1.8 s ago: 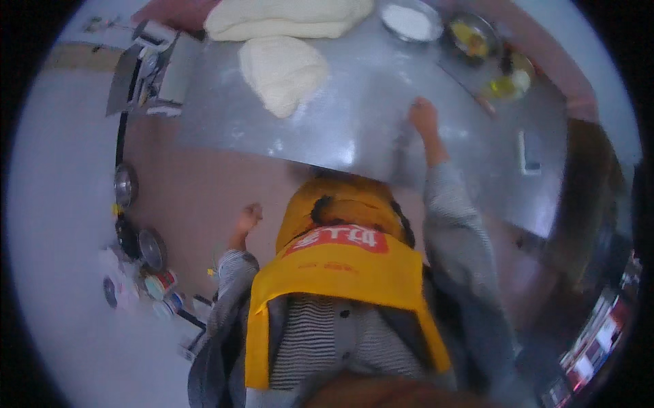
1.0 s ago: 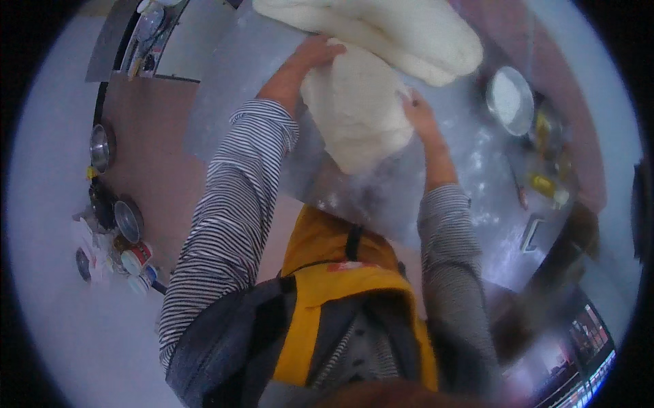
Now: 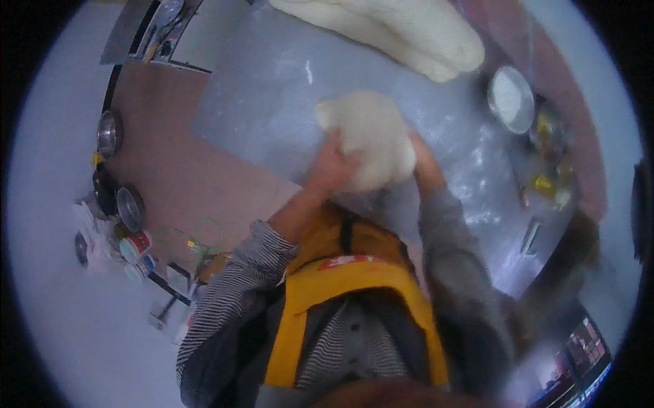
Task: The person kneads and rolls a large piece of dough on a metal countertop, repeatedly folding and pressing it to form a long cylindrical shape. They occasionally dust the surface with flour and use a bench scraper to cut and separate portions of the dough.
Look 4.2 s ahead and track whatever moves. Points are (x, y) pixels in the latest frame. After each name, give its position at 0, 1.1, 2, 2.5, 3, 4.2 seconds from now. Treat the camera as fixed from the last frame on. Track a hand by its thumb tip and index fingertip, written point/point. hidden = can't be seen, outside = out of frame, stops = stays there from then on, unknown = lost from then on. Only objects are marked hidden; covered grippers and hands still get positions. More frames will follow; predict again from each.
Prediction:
smaller lump of pale dough: (370, 139) (442, 188) (446, 182) (447, 182) (449, 184) (447, 195)
left hand: (363, 154)/(354, 128) (437, 191)/(434, 157) (360, 108)/(350, 73) (398, 173)/(404, 140) (427, 187)/(431, 165) (446, 173)/(450, 153)
right hand: (389, 125)/(377, 123) (443, 186)/(461, 171) (473, 177)/(484, 163) (471, 177)/(484, 164) (491, 169)/(498, 160) (459, 178)/(471, 168)

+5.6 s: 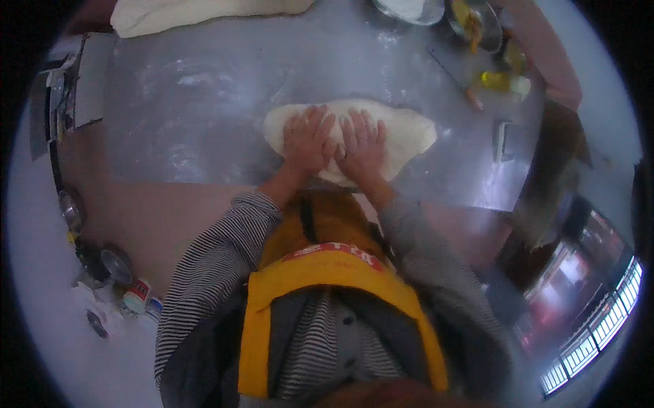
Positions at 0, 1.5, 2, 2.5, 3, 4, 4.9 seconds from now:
smaller lump of pale dough: (349, 138) (351, 150) (359, 103) (355, 142) (347, 102) (362, 53) (351, 126)
left hand: (332, 140)/(332, 120) (347, 156)/(349, 137) (352, 61)/(345, 58) (333, 177)/(337, 165) (318, 71)/(314, 63) (356, 51)/(335, 24) (303, 95)/(301, 84)
right hand: (338, 145)/(345, 122) (385, 153)/(392, 133) (392, 73)/(392, 68) (351, 162)/(356, 140) (354, 65)/(357, 55) (387, 57)/(399, 46) (382, 90)/(384, 80)

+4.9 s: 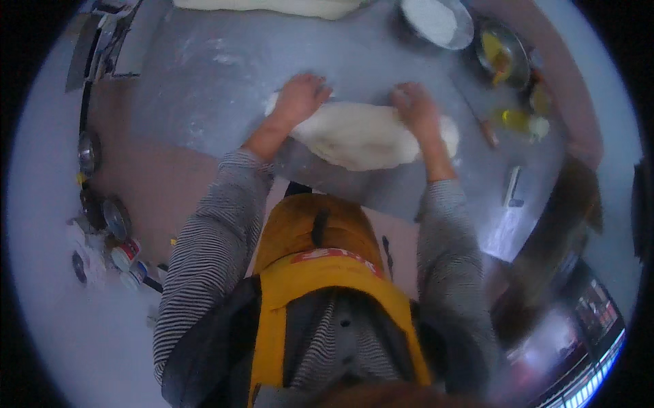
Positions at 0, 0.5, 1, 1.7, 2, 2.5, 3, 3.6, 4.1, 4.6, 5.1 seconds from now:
smaller lump of pale dough: (361, 133) (348, 165) (347, 98) (330, 116) (329, 90) (355, 106) (363, 129) (382, 150) (385, 151) (389, 130) (388, 125)
left hand: (322, 94)/(322, 84) (312, 177)/(305, 158) (317, 68)/(309, 69) (296, 94)/(290, 91) (295, 52)/(291, 53) (277, 101)/(271, 89) (208, 94)/(215, 82) (412, 186)/(422, 163) (374, 156)/(378, 133) (388, 94)/(390, 80) (386, 108)/(377, 99)
right hand: (396, 104)/(401, 94) (346, 178)/(355, 153) (360, 70)/(366, 66) (316, 101)/(327, 81) (317, 53)/(327, 49) (440, 129)/(448, 128) (464, 165)/(468, 148) (441, 157)/(439, 151) (411, 152)/(424, 142) (431, 120)/(434, 115) (436, 125)/(437, 126)

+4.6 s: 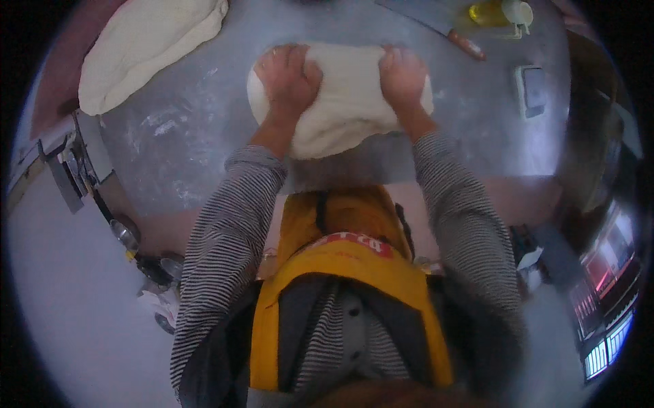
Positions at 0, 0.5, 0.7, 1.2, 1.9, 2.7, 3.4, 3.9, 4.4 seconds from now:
smaller lump of pale dough: (341, 96) (338, 92) (336, 128) (329, 125) (328, 99) (306, 110) (321, 133) (339, 140) (334, 135)
left hand: (314, 63)/(307, 48) (320, 80)/(307, 74) (323, 178)/(319, 166) (318, 116)/(306, 97) (311, 92)/(299, 88) (285, 87)/(278, 71) (290, 179)/(291, 164) (313, 140)/(308, 123) (309, 134)/(301, 117)
right hand: (385, 57)/(387, 49) (393, 60)/(398, 58) (345, 107)/(356, 86) (335, 105)/(336, 86) (349, 51)/(352, 39) (289, 69)/(286, 57) (324, 89)/(328, 81) (361, 124)/(364, 106) outside

